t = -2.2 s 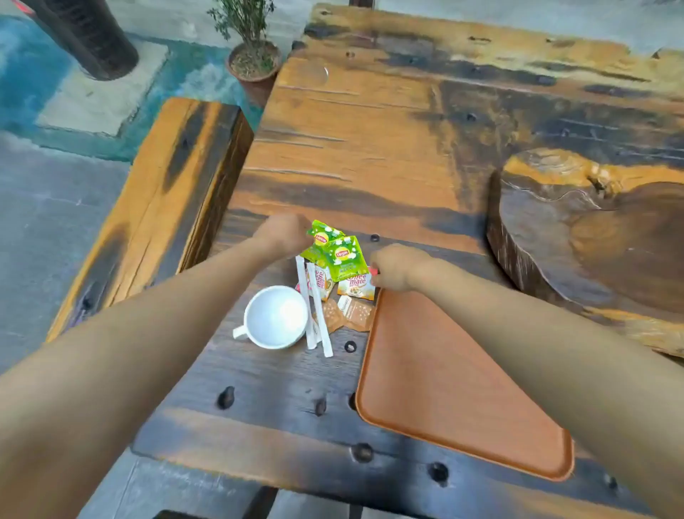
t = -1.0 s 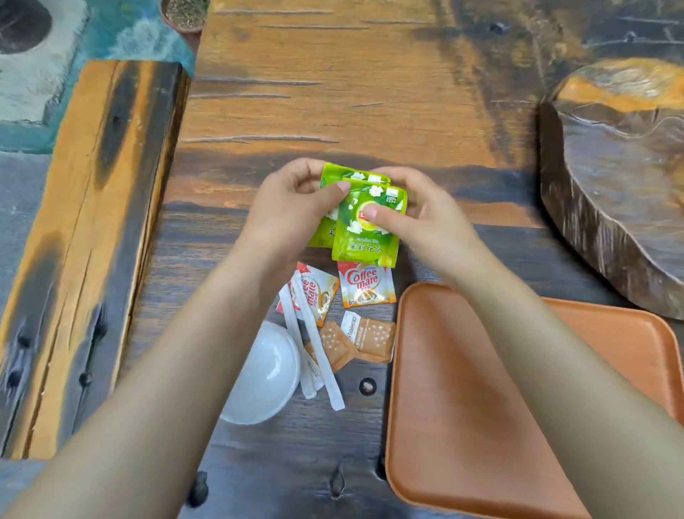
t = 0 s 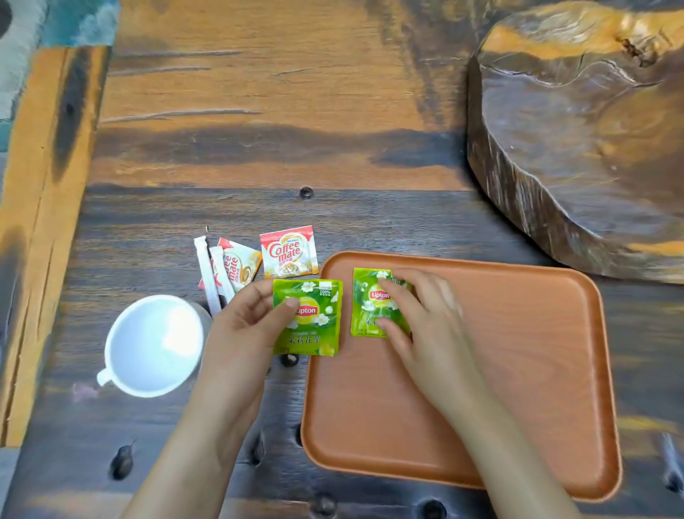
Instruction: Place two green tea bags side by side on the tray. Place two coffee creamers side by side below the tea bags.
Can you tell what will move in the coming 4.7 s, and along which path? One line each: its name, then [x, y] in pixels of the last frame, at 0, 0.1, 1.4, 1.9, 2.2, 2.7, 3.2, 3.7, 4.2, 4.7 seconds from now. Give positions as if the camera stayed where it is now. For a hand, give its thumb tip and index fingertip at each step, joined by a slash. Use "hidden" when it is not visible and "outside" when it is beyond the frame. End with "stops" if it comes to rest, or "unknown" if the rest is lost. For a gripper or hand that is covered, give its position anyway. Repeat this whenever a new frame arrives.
green Lipton tea bag: [307, 317] [307, 318] [376, 298] stops
green Lipton tea bag: [381, 303] [377, 298] [421, 302] [424, 300] stops
Coffee-mate creamer packet: [289, 253] [289, 253] [289, 253] [289, 253] [289, 253] [289, 253] [289, 253] [284, 246] [375, 242] [388, 380]
Coffee-mate creamer packet: [234, 266] [234, 266] [234, 266] [234, 266] [234, 266] [234, 266] [234, 266] [233, 273] [256, 225] [308, 346]
left hand: [298, 299]/[304, 284] [298, 301]/[304, 286] [380, 320]/[380, 289] [378, 315]/[381, 285] [379, 314]/[379, 285] [380, 317]/[381, 288] [248, 258]/[223, 228] [250, 269]/[218, 234] [263, 214]/[256, 208] [308, 336]/[313, 320]
right hand: [378, 325]/[381, 284] [375, 320]/[379, 280] [416, 322]/[420, 286] [415, 321]/[417, 283] [416, 317]/[419, 281] [421, 314]/[422, 280] [301, 259]/[300, 219] [307, 244]/[292, 221] [383, 243]/[386, 217] [411, 382]/[406, 346]

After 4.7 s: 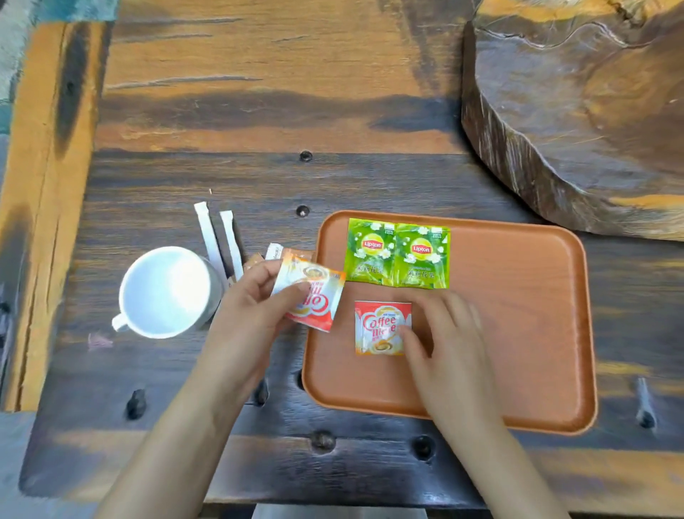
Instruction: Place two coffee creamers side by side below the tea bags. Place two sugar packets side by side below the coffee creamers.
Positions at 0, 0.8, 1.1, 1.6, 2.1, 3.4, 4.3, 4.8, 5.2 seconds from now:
Coffee-mate creamer packet: [383, 327] [368, 325] [367, 325] [366, 325] [366, 324] [365, 319] stops
Coffee-mate creamer packet: [308, 292] [319, 331] [392, 336] [424, 330] [422, 332] [420, 325] stops
brown sugar packet: [289, 257] [289, 257] [289, 257] [289, 257] [289, 257] [289, 257] [282, 262] [354, 283] [370, 389]
brown sugar packet: [252, 265] [252, 265] [252, 265] [252, 265] [252, 265] [252, 265] [257, 287] [259, 246] [288, 322]
left hand: [307, 283]/[312, 267] [330, 321]/[333, 304] [379, 314]/[374, 283] [370, 349]/[368, 324] [373, 346]/[370, 324] [373, 344]/[371, 321] [254, 252]/[250, 253] [252, 237]/[255, 233] [284, 288]/[295, 280]
right hand: [403, 329]/[400, 296] [365, 339]/[365, 313] [406, 326]/[409, 305] [432, 346]/[443, 340] [417, 364]/[418, 334] [405, 348]/[415, 317] [300, 252]/[293, 243] [378, 285]/[380, 280] [384, 383]/[383, 382]

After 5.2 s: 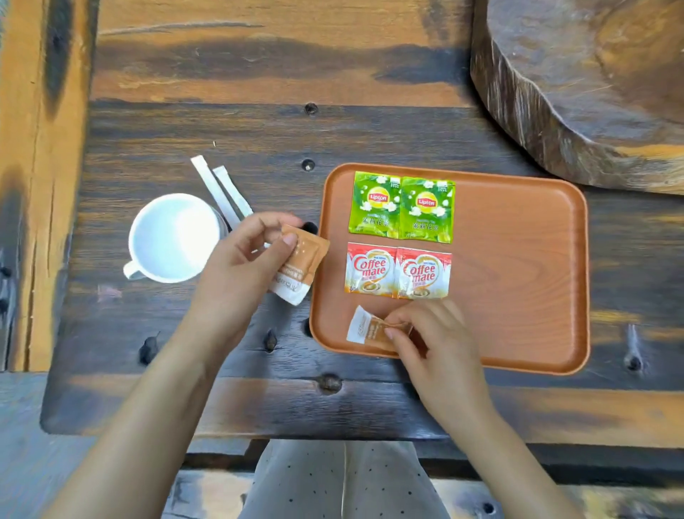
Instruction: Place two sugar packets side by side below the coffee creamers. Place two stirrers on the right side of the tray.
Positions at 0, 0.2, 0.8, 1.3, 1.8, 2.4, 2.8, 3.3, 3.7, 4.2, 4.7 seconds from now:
brown sugar packet: [376, 331] [374, 328] [358, 340] [375, 329] stops
brown sugar packet: [298, 263] [303, 280] [358, 316] [446, 329] [420, 333] [420, 333] hidden hidden hidden [423, 338] [423, 338]
white paper-wrapped stirrer: [242, 205] [242, 205] [242, 205] [242, 205] [242, 205] [242, 205] [242, 205] [250, 195] [260, 180] [332, 114] [533, 269]
white paper-wrapped stirrer: [221, 201] [221, 201] [221, 201] [221, 201] [221, 201] [221, 201] [221, 201] [230, 209] [238, 201] [264, 156] [404, 217]
left hand: [293, 233]/[304, 222] [306, 252]/[314, 232] [370, 326]/[385, 283] [377, 325]/[391, 307] [375, 340]/[382, 321] [374, 346]/[379, 321] [233, 178]/[224, 159] [225, 197]/[207, 192] [231, 175]/[229, 174] [273, 135]/[268, 126] [400, 190]/[404, 175]
right hand: [389, 329]/[388, 327] [390, 328]/[379, 298] [386, 329]/[378, 303] [458, 330]/[466, 309] [430, 337]/[435, 310] [418, 343]/[415, 321] [316, 250]/[320, 241] [280, 205]/[276, 193] [283, 190]/[284, 182] [343, 146]/[340, 137] [519, 280]/[521, 280]

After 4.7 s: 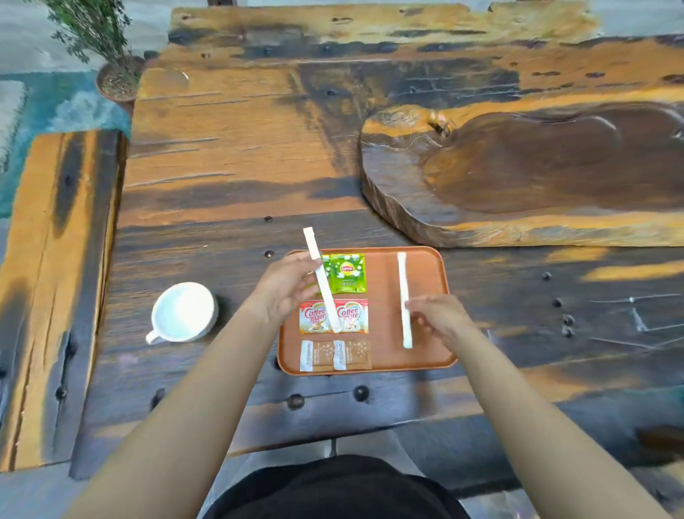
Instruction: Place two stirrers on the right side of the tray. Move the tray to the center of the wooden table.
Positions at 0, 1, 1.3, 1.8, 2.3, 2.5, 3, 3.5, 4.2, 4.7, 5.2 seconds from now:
white paper-wrapped stirrer: [405, 300] [397, 313] [397, 313] [397, 313] [397, 313] [398, 311] [399, 311] [405, 313] [415, 316] stops
white paper-wrapped stirrer: [322, 279] [375, 312] [411, 310] [439, 303] [472, 297] [445, 314] [443, 314] [443, 316] [449, 317] stops
orange-brown rectangular tray: [367, 310] [367, 310] [367, 310] [367, 310] [367, 310] [367, 310] [367, 310] [367, 310] [367, 310] [366, 309] [379, 301]
left hand: [323, 265]/[322, 257] [367, 293]/[365, 283] [396, 291]/[392, 283] [422, 284]/[424, 280] [405, 291]/[404, 275] [400, 335]/[399, 301] [395, 340]/[390, 305] [396, 338]/[391, 304] [365, 316]/[355, 287] [282, 322]/[283, 309] [287, 313]/[299, 298]
right hand: [405, 309]/[404, 308] [384, 311]/[383, 314] [401, 319]/[405, 319] [420, 306]/[422, 310] [448, 302]/[453, 306] [431, 318]/[425, 324] [430, 318]/[426, 300] [429, 326]/[421, 301] [454, 302]/[455, 286] [452, 320]/[451, 315] [474, 312]/[470, 306]

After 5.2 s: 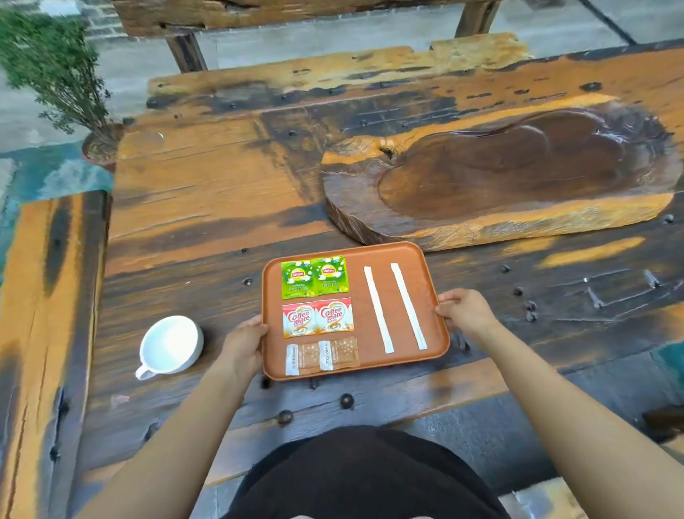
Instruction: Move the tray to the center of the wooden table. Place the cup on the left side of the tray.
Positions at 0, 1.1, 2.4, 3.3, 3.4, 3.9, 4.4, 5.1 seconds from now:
orange-brown rectangular tray: [353, 310] [469, 201] [485, 189] [492, 175] stops
white cup with handle: [171, 345] [171, 345] [171, 345] [171, 345] [171, 345] [171, 345] [171, 345] [190, 335]
left hand: [266, 332]/[278, 317] [404, 206]/[407, 197] [442, 184]/[435, 176] [439, 201]/[435, 200] [418, 220]/[417, 219] [282, 347]/[289, 354] [151, 380]/[134, 381] [167, 363]/[171, 364]
right hand: [438, 308]/[435, 304] [560, 188]/[556, 183] [574, 164]/[569, 162] [520, 172]/[514, 175] [486, 196]/[478, 202] [339, 291]/[342, 297] [228, 308]/[230, 291] [239, 315]/[231, 287]

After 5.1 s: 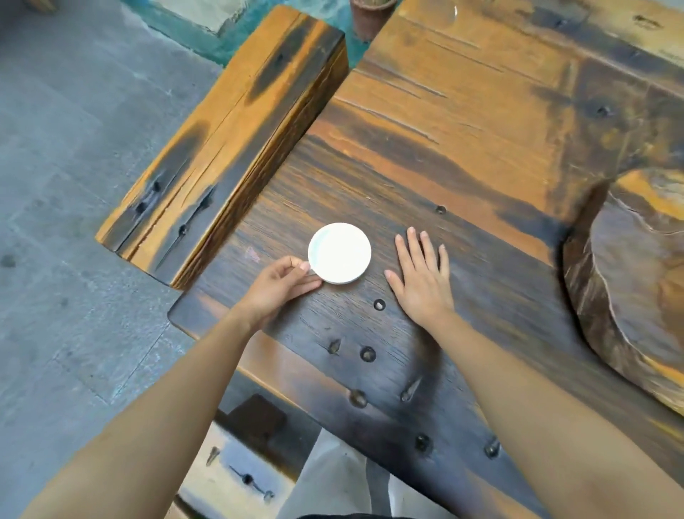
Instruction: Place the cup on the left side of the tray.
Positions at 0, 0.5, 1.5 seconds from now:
white cup with handle: [340, 254] [475, 260] outside
left hand: [308, 265]/[312, 271] [437, 256]/[441, 265] outside
right hand: [388, 270]/[401, 236] [477, 332]/[477, 298] [625, 431]/[647, 411]

